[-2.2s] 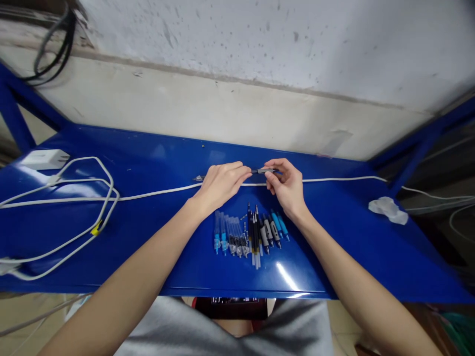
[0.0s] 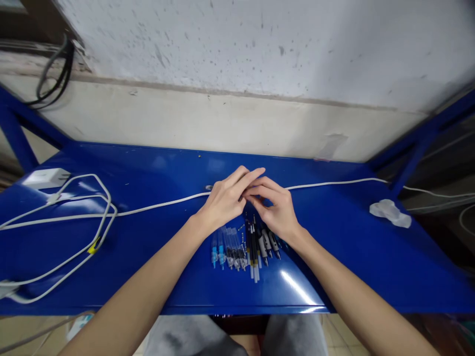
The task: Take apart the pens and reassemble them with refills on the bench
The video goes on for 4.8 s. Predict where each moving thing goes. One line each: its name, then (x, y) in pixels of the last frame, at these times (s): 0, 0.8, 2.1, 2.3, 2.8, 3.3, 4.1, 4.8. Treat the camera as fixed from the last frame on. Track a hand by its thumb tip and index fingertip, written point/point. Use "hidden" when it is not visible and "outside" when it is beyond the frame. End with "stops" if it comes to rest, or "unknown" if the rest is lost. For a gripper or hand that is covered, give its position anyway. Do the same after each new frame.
clear pen with grey grip: (248, 193) (253, 195) (252, 177) (253, 184) stops
left hand: (241, 191)/(263, 170) (246, 198)/(271, 169) (247, 178)/(245, 184) (246, 178)/(244, 185) (244, 181)/(248, 184) (241, 181)/(242, 187) (249, 184)/(249, 186) (249, 186)/(250, 189)
right hand: (250, 194)/(242, 198) (253, 195)/(244, 197) (258, 181)/(256, 184) (253, 186)/(250, 187) (251, 189)/(247, 188) (249, 191)/(246, 190) (253, 183)/(252, 192) (252, 185)/(255, 187)

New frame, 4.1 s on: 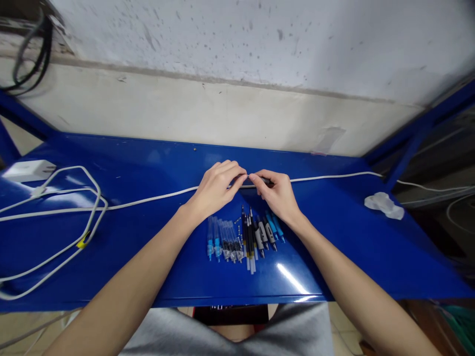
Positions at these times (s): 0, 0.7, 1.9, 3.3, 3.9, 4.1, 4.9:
clear pen with grey grip: (248, 176) (248, 177) (246, 177) (246, 176) (245, 189) stops
clear pen barrel with blue clicker: (210, 238) (210, 238) (210, 238) (210, 238) (210, 238) (210, 238) (202, 223)
left hand: (246, 176)/(246, 179) (246, 178)/(247, 181) (244, 177)/(240, 179) (243, 175)/(241, 177) (244, 195)/(241, 195) (244, 188)/(241, 183) (200, 217)/(195, 223)
right hand: (250, 175)/(249, 184) (249, 177)/(252, 180) (255, 170)/(253, 176) (256, 172)/(254, 176) (265, 168)/(264, 183) (268, 168)/(264, 179) (262, 171)/(262, 184)

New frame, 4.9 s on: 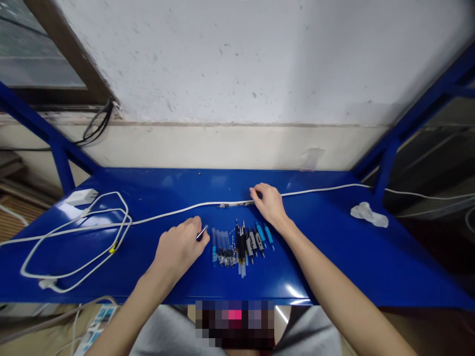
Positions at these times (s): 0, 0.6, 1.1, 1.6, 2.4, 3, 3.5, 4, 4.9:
clear pen barrel with blue clicker: (201, 233) (215, 174) (228, 181) (232, 180) (232, 180) (234, 185) (237, 198) (238, 199) (234, 196)
dark ink refill: hidden hidden hidden hidden hidden (232, 204) (245, 186) (249, 186) (244, 193)
left hand: (201, 229)/(196, 234) (221, 178)/(221, 176) (230, 182)/(231, 180) (232, 182)/(233, 182) (233, 182)/(234, 183) (232, 189)/(243, 179) (242, 196)/(247, 193) (241, 196)/(247, 194) (238, 194)/(242, 195)
right hand: (252, 189)/(253, 200) (249, 187)/(249, 198) (239, 206)/(238, 201) (235, 266)/(229, 217) (236, 263)/(223, 216) (233, 224)/(235, 168) (242, 196)/(251, 175) (244, 195)/(252, 178) (252, 189)/(253, 182)

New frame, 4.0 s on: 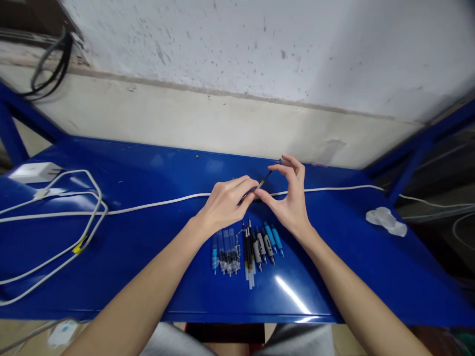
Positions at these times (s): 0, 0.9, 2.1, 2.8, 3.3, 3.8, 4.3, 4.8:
clear pen barrel with blue clicker: (248, 193) (242, 188) (244, 182) (245, 183) (243, 185) (225, 189) (231, 191) (231, 191)
dark ink refill: (264, 179) (256, 187) (251, 180) (252, 180) (251, 182) (245, 185) (251, 191) (252, 191)
left hand: (253, 191)/(260, 188) (247, 187)/(251, 188) (245, 184)/(252, 180) (245, 184)/(253, 184) (245, 184)/(253, 183) (238, 186)/(245, 188) (242, 190)/(250, 195) (243, 190)/(251, 194)
right hand: (257, 189)/(269, 170) (268, 182)/(268, 174) (272, 180)/(266, 198) (250, 204)/(251, 212) (241, 234)/(237, 232) (245, 218)/(242, 221) (259, 195)/(257, 196) (258, 193)/(257, 192)

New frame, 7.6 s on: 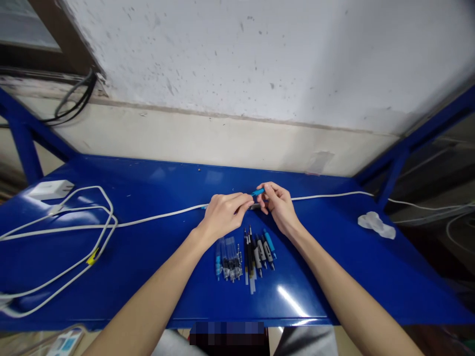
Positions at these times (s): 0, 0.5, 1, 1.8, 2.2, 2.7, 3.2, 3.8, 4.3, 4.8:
clear pen barrel with blue clicker: (233, 201) (232, 202) (231, 200) (228, 198) (228, 200) (231, 205) (223, 198) (243, 190) (244, 198) (245, 196)
blue pen grip section: (258, 193) (258, 194) (258, 193) (255, 193) (255, 193) (255, 203) (260, 199) (266, 194) (262, 200) (261, 197)
left hand: (250, 202)/(253, 204) (246, 198)/(250, 200) (246, 197)/(249, 199) (244, 194)/(246, 195) (246, 195)/(247, 195) (242, 208)/(257, 191) (252, 214)/(274, 192) (238, 190)/(246, 173) (246, 199)/(246, 201) (246, 197)/(248, 198)
right hand: (266, 183)/(258, 189) (265, 185)/(259, 190) (265, 185)/(259, 189) (263, 187)/(257, 190) (263, 187)/(257, 190) (249, 204)/(244, 205) (254, 195)/(251, 204) (255, 193)/(254, 190) (261, 188)/(261, 205) (261, 186)/(268, 212)

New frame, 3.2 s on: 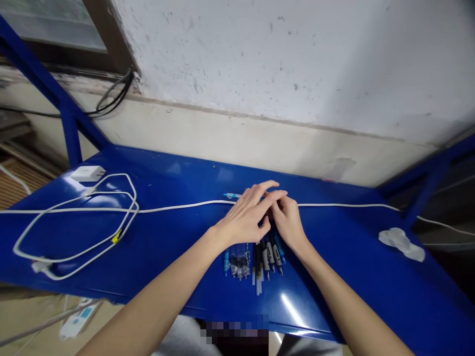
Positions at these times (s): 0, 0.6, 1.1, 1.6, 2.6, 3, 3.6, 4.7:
clear pen barrel with blue clicker: (236, 196) (257, 190) (257, 198) (258, 196) (257, 195) (255, 197) (256, 198) (256, 206)
left hand: (264, 215)/(290, 194) (252, 189)/(262, 173) (259, 199)/(259, 201) (259, 197)/(261, 199) (258, 194)/(260, 197) (257, 196)/(258, 197) (258, 197)/(259, 198) (264, 208)/(266, 207)
right hand: (268, 196)/(263, 205) (269, 194)/(267, 191) (277, 189)/(274, 207) (276, 188)/(281, 215) (272, 192)/(280, 208) (270, 193)/(275, 206) (273, 193)/(277, 206) (297, 183)/(289, 199)

